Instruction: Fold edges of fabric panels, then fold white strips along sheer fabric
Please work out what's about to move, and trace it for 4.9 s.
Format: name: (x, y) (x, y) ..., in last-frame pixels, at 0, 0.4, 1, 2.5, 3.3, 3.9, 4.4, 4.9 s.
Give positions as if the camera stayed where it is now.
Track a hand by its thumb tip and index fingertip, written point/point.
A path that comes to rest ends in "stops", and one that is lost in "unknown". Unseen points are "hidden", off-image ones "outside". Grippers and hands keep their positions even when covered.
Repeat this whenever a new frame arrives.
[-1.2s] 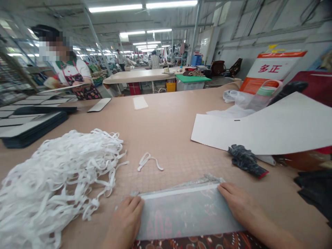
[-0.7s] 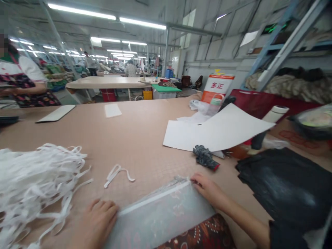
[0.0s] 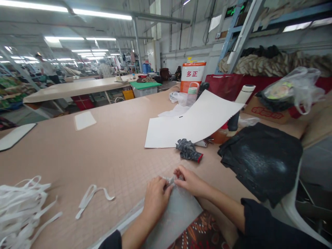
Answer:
grey-backed patterned fabric panel: (166, 221) (170, 220) (169, 220) (163, 224) (143, 240) (146, 243) outside outside
white fabric strip: (136, 215) (139, 213) (138, 213) (132, 219) outside hidden hidden hidden
left hand: (171, 187)/(169, 188) (171, 188)/(173, 184) (170, 190)/(174, 182) (167, 191)/(170, 191) (129, 222)/(134, 224) (115, 238)/(119, 244) outside outside
right hand: (178, 182)/(176, 177) (178, 179)/(172, 173) (176, 178)/(175, 181) (176, 183)/(170, 185) (166, 194)/(164, 197) (177, 196)/(173, 196) (133, 246)/(129, 242) outside

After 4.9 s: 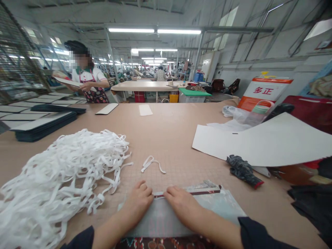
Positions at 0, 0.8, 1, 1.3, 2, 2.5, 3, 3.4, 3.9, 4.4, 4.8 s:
grey-backed patterned fabric panel: (169, 214) (172, 216) (171, 216) (170, 215) (179, 207) (179, 215) (171, 215) (168, 213) stops
left hand: (152, 198)/(153, 201) (137, 212)/(142, 206) (134, 212)/(140, 205) (135, 211)/(139, 204) (131, 208)/(142, 197) (131, 206)/(141, 200) (131, 209)/(139, 204) (130, 208)/(137, 203) (128, 210)/(135, 203) (127, 208)/(132, 204) (132, 209)/(137, 203)
right hand: (173, 200)/(169, 200) (149, 201)/(147, 204) (143, 203)/(142, 205) (142, 203)/(140, 205) (150, 211)/(148, 204) (224, 204)/(211, 196) (144, 202)/(141, 206) (141, 198)/(136, 204) (146, 199)/(143, 201) (142, 197)/(136, 195) (138, 194)/(135, 200)

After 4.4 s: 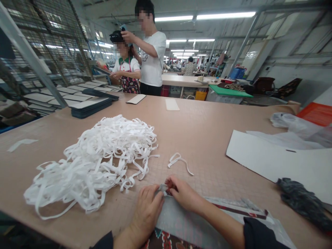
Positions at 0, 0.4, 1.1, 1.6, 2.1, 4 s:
grey-backed patterned fabric panel: (205, 223) (203, 221) (202, 220) (201, 220) (203, 220) (169, 235)
left hand: (159, 198)/(163, 195) (162, 199)/(166, 195) (161, 198)/(167, 192) (160, 198)/(168, 192) (162, 192)/(170, 190) (178, 201)/(179, 201)
right hand: (172, 191)/(167, 187) (167, 186)/(164, 191) (167, 186)/(164, 187) (172, 182)/(167, 183) (234, 220)/(225, 214) unknown

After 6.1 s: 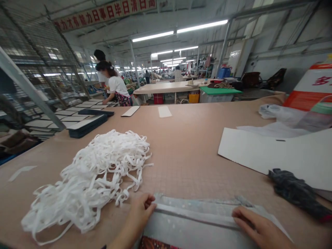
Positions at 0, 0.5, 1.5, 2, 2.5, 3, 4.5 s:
white fabric strip: (195, 215) (197, 205) (218, 202) (197, 203) (195, 202) (195, 201) (197, 198)
grey-backed patterned fabric panel: (197, 227) (197, 227) (197, 227) (197, 227) (197, 227) (193, 223) (217, 226)
left hand: (155, 204)/(155, 201) (158, 197)/(160, 195) (218, 240)/(215, 247) (163, 200)/(160, 205) (159, 196)/(160, 195) (159, 198)/(162, 197) (208, 212)/(215, 207)
right hand: (234, 218)/(233, 222) (237, 212)/(234, 210) (219, 197)/(216, 192) (232, 202)/(228, 201) (228, 208)/(228, 209) (228, 205)/(227, 206) (258, 205)/(254, 206)

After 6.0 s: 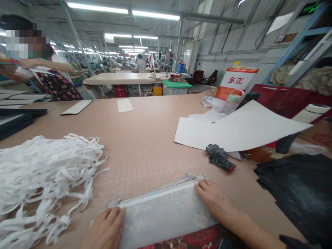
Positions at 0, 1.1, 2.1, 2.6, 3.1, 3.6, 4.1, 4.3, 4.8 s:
white fabric strip: (160, 193) (160, 193) (170, 189) (169, 189) (168, 189) (168, 190) (160, 194) (151, 197) (127, 207)
grey-backed patterned fabric panel: (163, 216) (192, 209) (200, 204) (200, 207) (201, 207) (200, 207) (195, 211) (189, 210) (172, 216)
right hand: (205, 194)/(196, 190) (212, 183)/(209, 184) (209, 178)/(206, 174) (205, 174)/(203, 175) (204, 173)/(202, 173) (209, 174)/(204, 174) (207, 188)/(199, 184) (206, 192)/(197, 182) (188, 190)/(185, 189)

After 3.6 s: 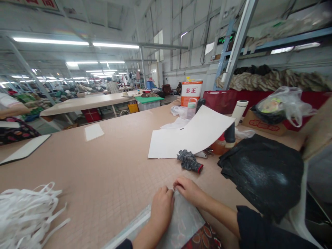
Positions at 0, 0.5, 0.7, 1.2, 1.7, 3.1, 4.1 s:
white fabric strip: (139, 223) (130, 232) (118, 241) outside outside hidden hidden
grey-backed patterned fabric panel: (172, 228) (168, 235) (161, 237) outside outside outside outside
left hand: (170, 197)/(173, 195) (165, 205)/(170, 204) (153, 214)/(158, 217) (134, 231)/(138, 236) (119, 248)/outside outside outside
right hand: (178, 186)/(174, 188) (177, 203)/(171, 200) (178, 207)/(169, 200) (160, 213)/(158, 213) (174, 206)/(172, 208) outside outside

